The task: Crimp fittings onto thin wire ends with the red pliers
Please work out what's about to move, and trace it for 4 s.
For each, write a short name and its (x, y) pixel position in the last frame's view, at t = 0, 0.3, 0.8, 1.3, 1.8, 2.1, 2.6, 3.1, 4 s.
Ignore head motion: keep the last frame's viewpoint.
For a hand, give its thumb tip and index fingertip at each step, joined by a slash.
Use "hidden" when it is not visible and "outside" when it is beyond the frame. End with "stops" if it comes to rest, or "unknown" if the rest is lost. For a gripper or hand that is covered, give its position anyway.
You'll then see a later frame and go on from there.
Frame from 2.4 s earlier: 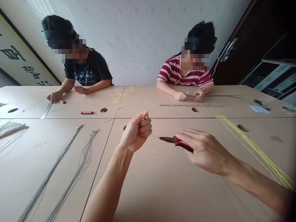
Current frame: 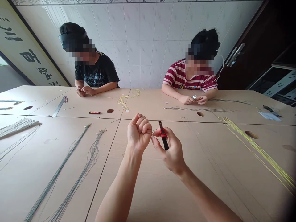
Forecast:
red and black pliers: (163, 135) (163, 134) (180, 127) (177, 130) (176, 130) (178, 131) (177, 131) (176, 132) (179, 129)
short thin wire: (152, 134) (152, 134) (159, 126) (164, 133) (165, 130) (167, 130) (166, 132) (165, 133) (168, 131)
left hand: (138, 115)/(137, 118) (137, 115)/(137, 118) (150, 118)/(146, 123) (166, 133)/(165, 136) (165, 128)/(164, 132) (166, 129)/(166, 132) (166, 132)/(165, 135) (165, 132)/(165, 136) (168, 133)/(167, 135)
right hand: (154, 137)/(156, 134) (153, 136)/(155, 134) (167, 130)/(169, 128) (167, 134)/(166, 129) (169, 132)/(168, 135) (170, 131)/(170, 137) (169, 132)/(170, 138) (168, 133)/(171, 140) (171, 131)/(173, 137)

